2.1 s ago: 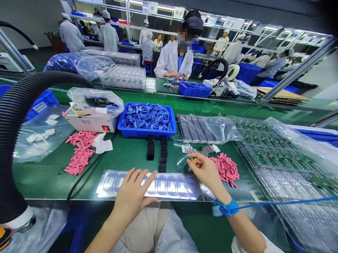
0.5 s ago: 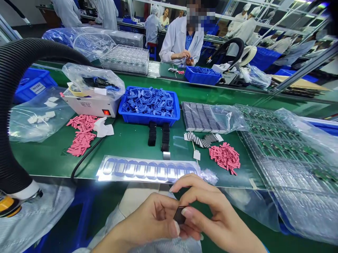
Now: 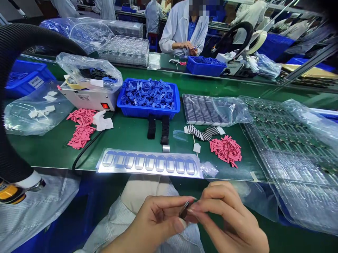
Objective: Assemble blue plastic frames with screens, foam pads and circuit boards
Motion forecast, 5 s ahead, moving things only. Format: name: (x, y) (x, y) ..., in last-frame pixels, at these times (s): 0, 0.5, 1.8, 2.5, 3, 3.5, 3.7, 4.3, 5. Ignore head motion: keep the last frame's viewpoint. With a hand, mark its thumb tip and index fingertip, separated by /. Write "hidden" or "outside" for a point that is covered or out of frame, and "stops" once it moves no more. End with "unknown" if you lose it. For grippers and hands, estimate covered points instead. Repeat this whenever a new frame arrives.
small dark LCD screen: (184, 209) (189, 214) (174, 186) (185, 196) (187, 218) (187, 213) (186, 213) (188, 212) (182, 190)
left hand: (187, 224)/(195, 197) (191, 230)/(199, 203) (182, 194)/(180, 180) (190, 209)/(190, 192) (179, 211)/(204, 220) (192, 228)/(198, 200) (190, 226)/(197, 200) (197, 228)/(197, 198) (185, 190)/(190, 185)
right hand: (197, 202)/(195, 211) (201, 203)/(198, 210) (229, 187)/(228, 191) (194, 203)/(189, 185) (188, 237)/(193, 215) (198, 201)/(194, 207) (197, 199)/(193, 205) (195, 200)/(193, 208) (219, 170)/(220, 175)

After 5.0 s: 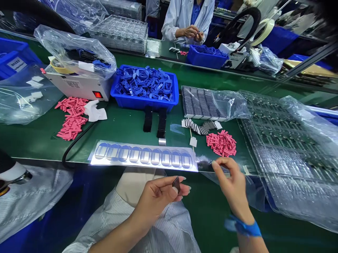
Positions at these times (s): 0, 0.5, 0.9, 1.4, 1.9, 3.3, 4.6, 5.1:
small dark LCD screen: (176, 184) (179, 180) (183, 180) (201, 149) (205, 148) (221, 202) (180, 202) (183, 193)
blue plastic frame: hidden hidden hidden hidden hidden (194, 198) (180, 202) (183, 193)
left hand: (180, 184)/(185, 179) (187, 193)/(182, 161) (192, 199)/(192, 159) (166, 134)/(160, 116) (135, 84)/(128, 88) (188, 205)/(187, 193) (168, 205)/(184, 183) (182, 206)/(185, 179)
right hand: (214, 164)/(215, 169) (207, 168)/(205, 163) (189, 190)/(185, 175) (208, 150)/(202, 147) (210, 148)/(203, 146) (249, 220)/(204, 186) (190, 225)/(186, 185) (190, 207)/(189, 186)

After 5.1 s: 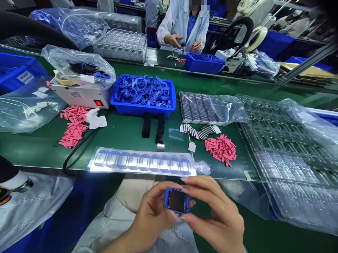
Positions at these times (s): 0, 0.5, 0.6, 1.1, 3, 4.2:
small dark LCD screen: (177, 201) (166, 204) (166, 203) (171, 215) (172, 224) outside
blue plastic frame: (177, 201) (166, 205) (166, 203) (171, 216) (172, 224) outside
white square foam pad: (192, 147) (192, 147) (193, 146) (181, 196) (186, 211) (107, 215)
left hand: (175, 214)/(179, 186) (162, 205)/(174, 193) (161, 202)/(174, 191) (162, 217)/(183, 210) (163, 210)/(181, 216) outside/(35, 250)
right hand: (183, 215)/(183, 194) (191, 148)/(194, 143) (192, 150)/(195, 145) (182, 208)/(178, 184) (210, 218)/(197, 215) (110, 212)/(99, 202)

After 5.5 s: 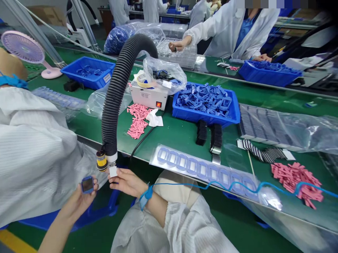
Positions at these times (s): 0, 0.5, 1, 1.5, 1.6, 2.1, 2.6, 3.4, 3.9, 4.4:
small dark LCD screen: (88, 185) (132, 185) (210, 208) (263, 220) (266, 220) hidden hidden hidden hidden hidden
blue plastic frame: (88, 185) (132, 185) (210, 208) (264, 221) (266, 221) (267, 222) (261, 225) (258, 219) (257, 220) (261, 221)
white square foam pad: (113, 171) (163, 192) (247, 209) (305, 230) (320, 243) (265, 223) (259, 221) (257, 216) (256, 218) (262, 221)
small pink strip: hidden hidden hidden hidden hidden hidden hidden (307, 200) (274, 230) (265, 236)
left hand: (92, 185)/(95, 177) (133, 181)/(137, 177) (200, 204)/(209, 193) (258, 222)/(257, 202) (261, 224)/(259, 204) (268, 230)/(262, 206) (260, 219)/(252, 209) (254, 209)/(251, 203) (250, 211)/(254, 206) (258, 215)/(259, 208)
right hand: (113, 169)/(108, 173) (169, 196)/(159, 186) (261, 210)/(228, 210) (329, 239)/(283, 216) outside/(297, 226) (270, 239)/(268, 233) (323, 213)/(316, 207) (314, 202)/(307, 200) (287, 232)/(283, 233) (280, 235)/(273, 235)

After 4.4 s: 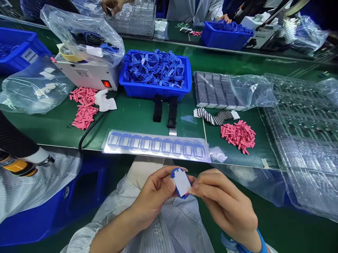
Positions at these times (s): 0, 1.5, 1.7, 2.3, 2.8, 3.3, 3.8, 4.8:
small dark LCD screen: hidden hidden hidden hidden hidden (168, 175) (145, 175) (163, 169)
blue plastic frame: (181, 183) (184, 182) (190, 184) (194, 191) (197, 187) (168, 174) (145, 174) (154, 188)
white square foam pad: (182, 183) (183, 181) (189, 183) (191, 191) (194, 187) hidden hidden hidden
small pink strip: (187, 193) (195, 186) (202, 189) (201, 189) hidden hidden hidden hidden
strip of blue-rimmed lens covers: (156, 145) (156, 145) (156, 145) (156, 145) (156, 145) (154, 145) (162, 147) (191, 129)
blue-rimmed lens cover: hidden hidden hidden hidden hidden hidden (117, 141) (183, 163)
left hand: (176, 180)/(186, 171) (177, 186)/(181, 167) (182, 194)/(183, 166) (187, 205)/(202, 197) (186, 196)/(201, 190) (167, 174)/(172, 168) (144, 172)/(148, 167) (151, 186)/(157, 182)
right hand: (201, 188)/(190, 192) (190, 196)/(192, 175) (194, 194)/(197, 177) (195, 201)/(200, 187) (200, 196)/(201, 184) (193, 161)/(194, 147) (216, 159)/(203, 156) (208, 97)/(212, 89)

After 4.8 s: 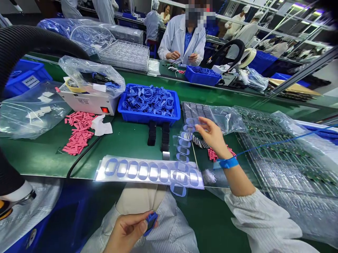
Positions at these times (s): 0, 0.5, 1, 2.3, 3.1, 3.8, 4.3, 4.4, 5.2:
small dark LCD screen: (160, 198) (169, 194) (182, 190) (173, 206) outside (19, 224) (116, 213) (132, 211) (184, 207)
blue plastic frame: (151, 223) (169, 194) (182, 190) (173, 206) outside (19, 224) (116, 213) (132, 211) (184, 207)
blue-rimmed lens cover: (178, 190) (182, 190) hidden (221, 205) (43, 217) (49, 224) (147, 206) (170, 202) (215, 205)
left hand: (148, 220)/(154, 214) (167, 189)/(172, 185) (181, 185)/(182, 180) (167, 205)/(174, 195) (11, 236)/(2, 229) (12, 229)/(20, 208) (111, 208)/(116, 202) (127, 205)/(134, 200) (176, 197)/(190, 196)
right hand: (196, 126)/(198, 119) (194, 188)/(189, 178) (188, 193)/(186, 180) (215, 207)/(204, 193) (50, 209)/(38, 218) (52, 218)/(44, 228) (153, 210)/(137, 200) (177, 203)/(155, 195) (224, 205)/(202, 197)

